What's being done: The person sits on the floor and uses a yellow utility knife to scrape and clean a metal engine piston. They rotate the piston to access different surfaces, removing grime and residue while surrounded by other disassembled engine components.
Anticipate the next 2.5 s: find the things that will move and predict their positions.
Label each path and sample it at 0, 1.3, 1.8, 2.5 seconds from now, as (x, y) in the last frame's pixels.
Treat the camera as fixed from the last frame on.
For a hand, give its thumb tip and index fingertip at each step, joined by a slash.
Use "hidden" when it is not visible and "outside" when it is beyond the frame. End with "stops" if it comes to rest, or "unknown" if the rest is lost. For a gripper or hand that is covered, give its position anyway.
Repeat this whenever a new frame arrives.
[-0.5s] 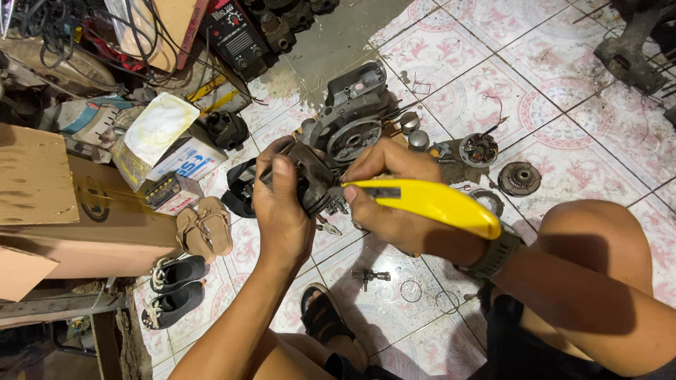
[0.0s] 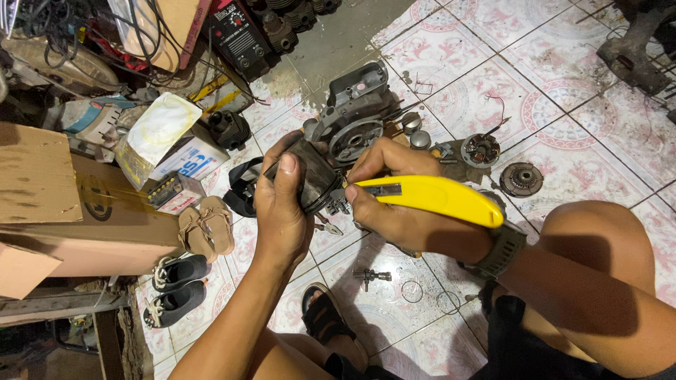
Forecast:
metal engine piston: (308, 174) (306, 181) (310, 180) (317, 185)
yellow utility knife: (427, 195) (413, 177) (405, 166) (410, 144)
left hand: (288, 156)/(298, 137) (289, 173)/(296, 142) (288, 166)/(296, 148) (324, 170)/(310, 146)
right hand: (353, 187)/(358, 183) (337, 200)/(351, 195) (336, 192)/(355, 186) (351, 174)/(370, 177)

